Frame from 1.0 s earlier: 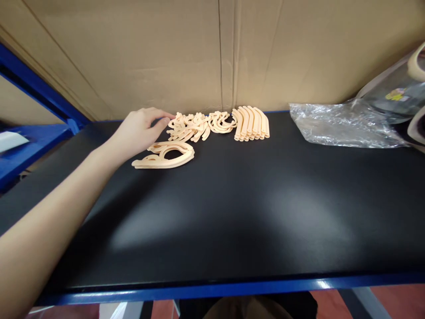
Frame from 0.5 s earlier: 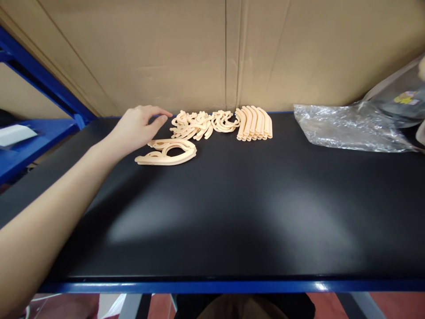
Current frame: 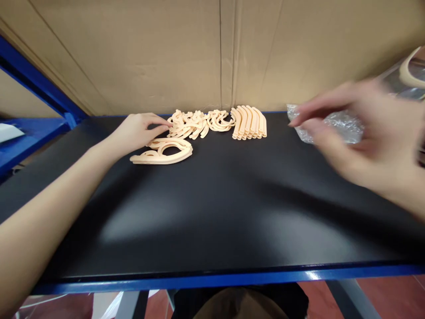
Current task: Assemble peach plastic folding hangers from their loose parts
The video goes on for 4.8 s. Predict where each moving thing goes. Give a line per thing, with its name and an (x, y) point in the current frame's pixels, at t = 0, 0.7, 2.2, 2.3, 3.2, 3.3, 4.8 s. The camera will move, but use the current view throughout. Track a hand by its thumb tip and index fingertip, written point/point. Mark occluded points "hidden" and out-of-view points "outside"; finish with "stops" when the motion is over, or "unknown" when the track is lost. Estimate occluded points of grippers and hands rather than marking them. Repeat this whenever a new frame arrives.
peach notched hanger end piece: hidden (184, 108) (233, 174) stops
peach notched hanger end piece: hidden hidden hidden hidden (208, 137) (225, 164) (233, 184)
left hand: (168, 127)/(171, 127) (171, 122)/(170, 121) (189, 136)/(178, 137) (188, 136)/(178, 137) (199, 145)/(194, 148) (217, 169)/(210, 170) (218, 127)/(217, 125)
right hand: (302, 134)/(291, 123) (272, 152)/(265, 148) (259, 169)/(253, 168) (259, 169)/(253, 168) (263, 163)/(256, 162) stops

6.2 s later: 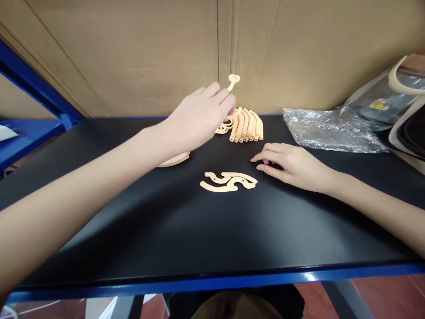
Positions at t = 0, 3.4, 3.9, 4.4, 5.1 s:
peach notched hanger end piece: (230, 175) (230, 175) (230, 175) (230, 175) (238, 185)
peach notched hanger end piece: (230, 186) (230, 186) (230, 186) (230, 186) (233, 195)
peach hanger hook: (231, 85) (189, 172) (189, 172) (198, 191) hidden
peach curved hanger arm: hidden (260, 119) (263, 122) (268, 121) (244, 153)
peach curved hanger arm: hidden (263, 117) (266, 120) (272, 119) (245, 148)
left hand: (222, 113)/(225, 117) (216, 230)/(221, 222) (206, 166)/(197, 167) (210, 169)/(204, 170) (225, 192)/(232, 182)
right hand: (260, 167)/(253, 162) (265, 136)/(261, 133) (263, 129)/(268, 120) (269, 129)/(277, 113) (256, 165)/(248, 144)

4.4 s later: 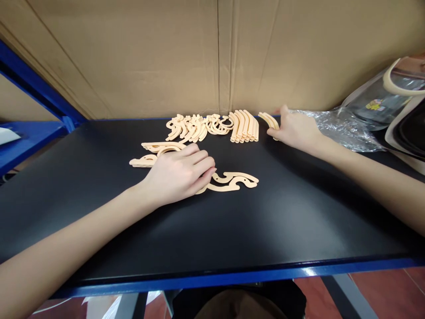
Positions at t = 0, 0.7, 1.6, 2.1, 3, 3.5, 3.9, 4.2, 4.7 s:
peach notched hanger end piece: (232, 175) (240, 184) (237, 184) stops
peach notched hanger end piece: (232, 186) (236, 194) (235, 196) (236, 194) (245, 197) stops
peach hanger hook: (203, 190) hidden (199, 190) (208, 199) (202, 191) (202, 192) (227, 172) (224, 172) (232, 165)
peach curved hanger arm: (268, 121) (245, 153) (238, 159) stops
peach curved hanger arm: (272, 120) (247, 148) (239, 154) stops
left hand: (213, 169)/(207, 169) (228, 191)/(234, 181) (202, 168)/(188, 170) (211, 178)/(201, 178) (218, 200)/(208, 187) (219, 219)/(214, 184) (211, 173)/(207, 174) (215, 175)/(219, 170) (216, 170)/(224, 168)
right hand: (269, 130)/(277, 114) (257, 164)/(249, 144) (252, 168)/(251, 157) (252, 198)/(250, 181) (256, 187)/(247, 184) (256, 183)/(248, 179) (255, 181)/(246, 174) (254, 181)/(241, 164) (256, 183)/(242, 179)

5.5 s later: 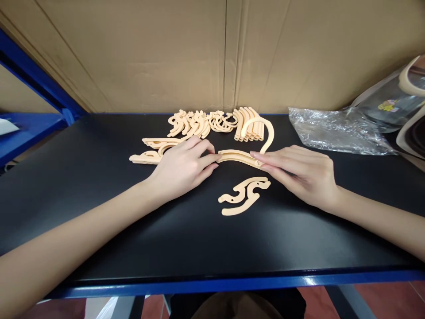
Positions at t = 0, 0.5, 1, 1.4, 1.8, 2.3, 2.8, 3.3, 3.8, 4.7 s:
peach hanger hook: (268, 127) (268, 129) (292, 155) (282, 143) (271, 133) (260, 154) (260, 154) (257, 151) (261, 148) (273, 147)
peach curved hanger arm: (240, 159) (242, 164) (237, 152) (230, 166) (207, 168) (224, 181) (196, 161) (199, 159) (194, 161) (192, 164)
left hand: (217, 165)/(219, 159) (220, 166)/(216, 163) (200, 142)/(210, 137) (206, 133)/(216, 144) (226, 133)/(227, 158) (225, 182)/(230, 182) (232, 185)/(237, 179) (230, 182)/(235, 178) (227, 181)/(241, 167) (232, 177)/(240, 167)
right hand: (264, 170)/(253, 158) (269, 162)/(246, 154) (265, 167)/(255, 156) (264, 164)/(254, 154) (249, 165)/(246, 150) (250, 182)/(240, 165) (253, 182)/(245, 166) (250, 183)/(248, 177) (249, 180)/(248, 176) (250, 177)/(252, 177)

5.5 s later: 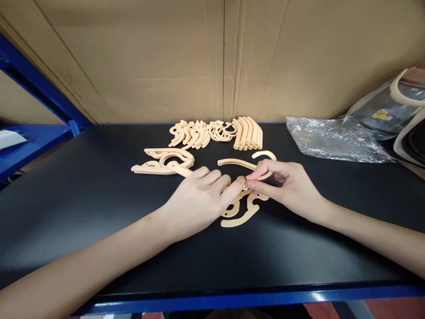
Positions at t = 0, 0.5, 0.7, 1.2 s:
peach hanger hook: (272, 161) (248, 140) (227, 135) (215, 140)
peach curved hanger arm: (190, 175) (225, 168) (200, 176) (195, 187)
left hand: (230, 187)/(238, 181) (222, 172)/(230, 157) (217, 171)/(218, 165) (219, 161)/(224, 163)
right hand: (249, 190)/(248, 185) (255, 177)/(251, 158) (254, 170)/(247, 158) (264, 164)/(247, 162)

